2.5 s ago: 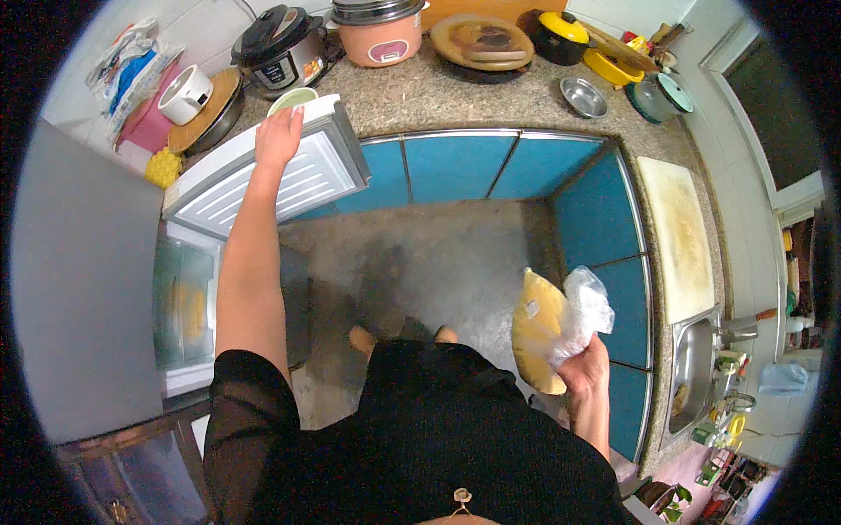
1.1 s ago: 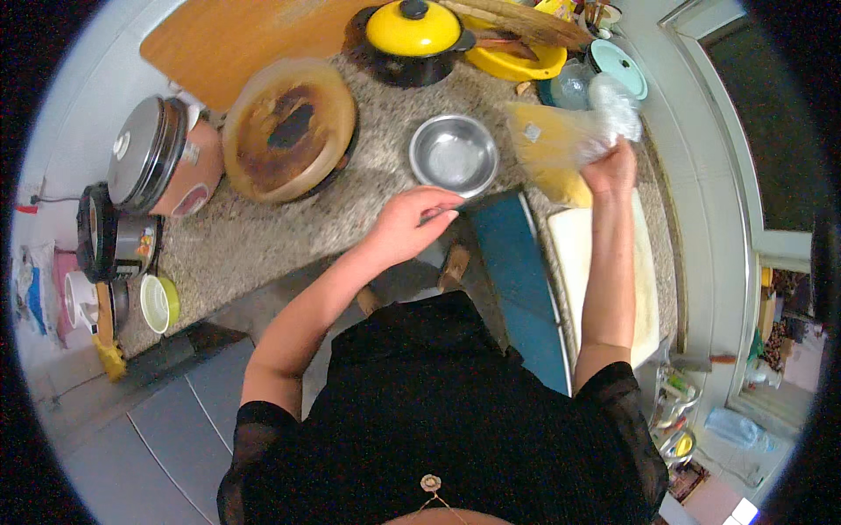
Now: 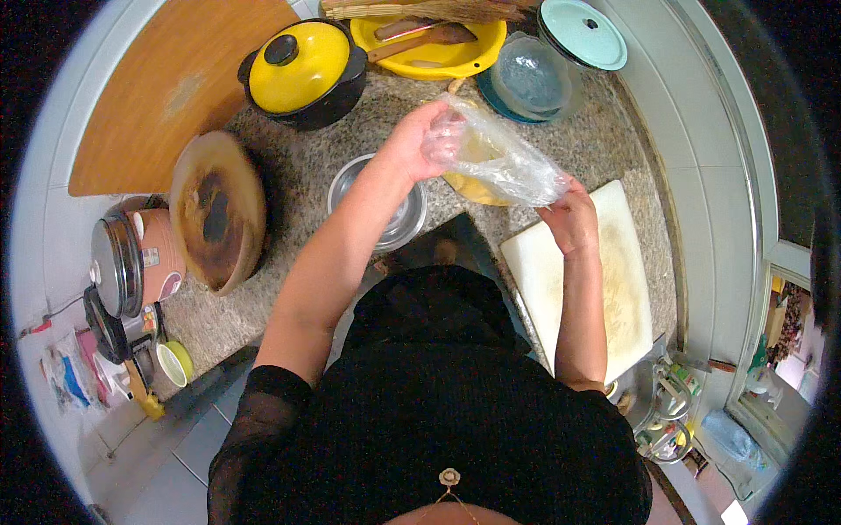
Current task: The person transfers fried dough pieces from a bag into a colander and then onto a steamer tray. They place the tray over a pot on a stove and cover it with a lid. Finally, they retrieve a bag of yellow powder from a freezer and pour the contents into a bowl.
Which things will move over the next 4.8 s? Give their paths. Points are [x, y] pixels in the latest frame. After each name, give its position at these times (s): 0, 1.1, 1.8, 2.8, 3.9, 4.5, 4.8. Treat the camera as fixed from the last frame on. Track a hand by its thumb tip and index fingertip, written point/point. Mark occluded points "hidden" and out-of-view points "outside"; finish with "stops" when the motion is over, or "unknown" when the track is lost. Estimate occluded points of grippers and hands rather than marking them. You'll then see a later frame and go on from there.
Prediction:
plastic bag of yellow grain: [494, 160] [466, 149] [480, 150] stops
left hand: [446, 102]/[464, 112] [422, 107]/[399, 88] [465, 169]/[471, 167] [465, 130]/[473, 128] [461, 125]/[489, 131] [345, 190]/[370, 179] [344, 195]/[366, 184]
right hand: [557, 191]/[554, 171] [524, 169]/[541, 140] [494, 177]/[492, 166] [510, 140]/[498, 134] [530, 142]/[502, 129] [407, 171]/[384, 175] [395, 174]/[374, 179]

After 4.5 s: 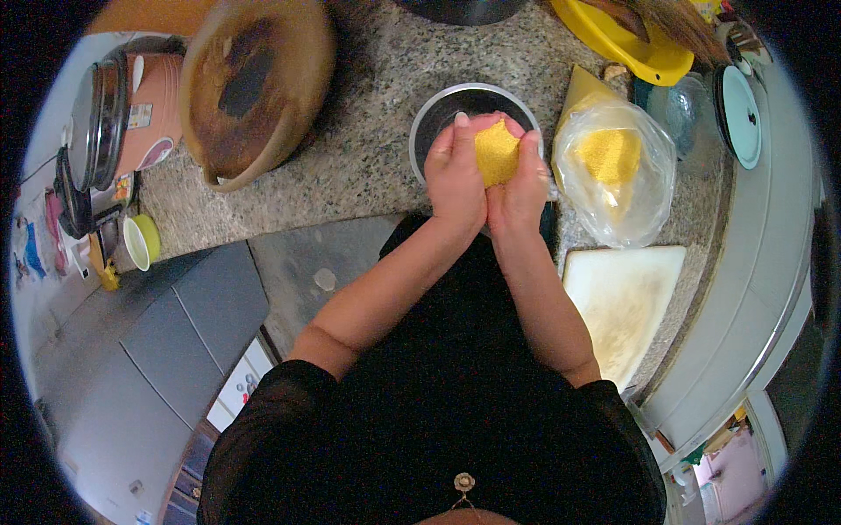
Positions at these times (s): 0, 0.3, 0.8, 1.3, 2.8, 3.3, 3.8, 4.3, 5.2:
stainless steel bowl: [473, 136] [473, 136] [473, 136] [473, 136] [473, 136] [477, 144] [492, 101] [504, 139] [521, 143]
left hand: [459, 116]/[494, 119] [448, 120]/[481, 121] [513, 158]/[515, 133] [446, 141]/[454, 109] [450, 144]/[454, 122] [433, 164]/[429, 145] [434, 138]/[434, 106] [454, 173]/[451, 141] [475, 172]/[474, 142]
right hand: [537, 135]/[505, 121] [522, 129]/[489, 118] [538, 141]/[505, 124] [533, 127]/[510, 111] [609, 166]/[611, 154] [609, 171]/[612, 159] [608, 151]/[629, 143] [600, 136]/[610, 131] [634, 143]/[614, 156]

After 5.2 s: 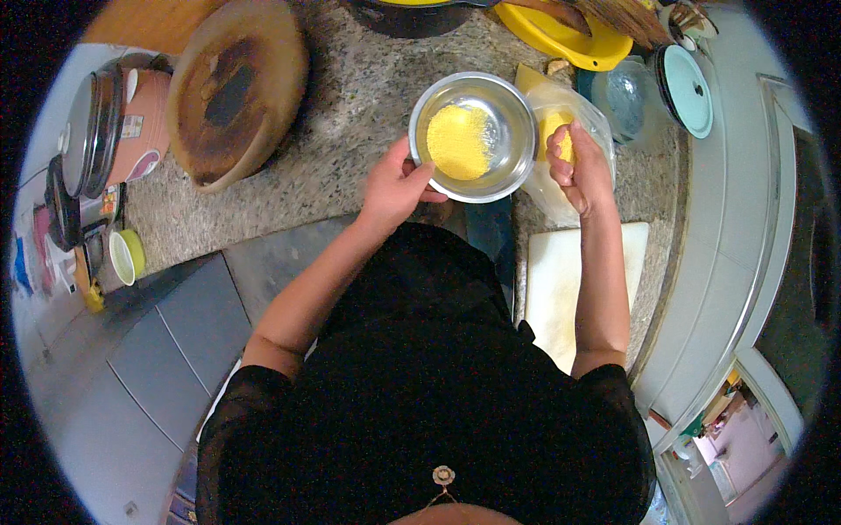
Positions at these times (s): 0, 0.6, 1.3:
stainless steel bowl: [473, 136] [478, 140] [494, 128]
right hand: [575, 123]/[558, 136] [500, 144]/[493, 126] [571, 148]/[566, 150]

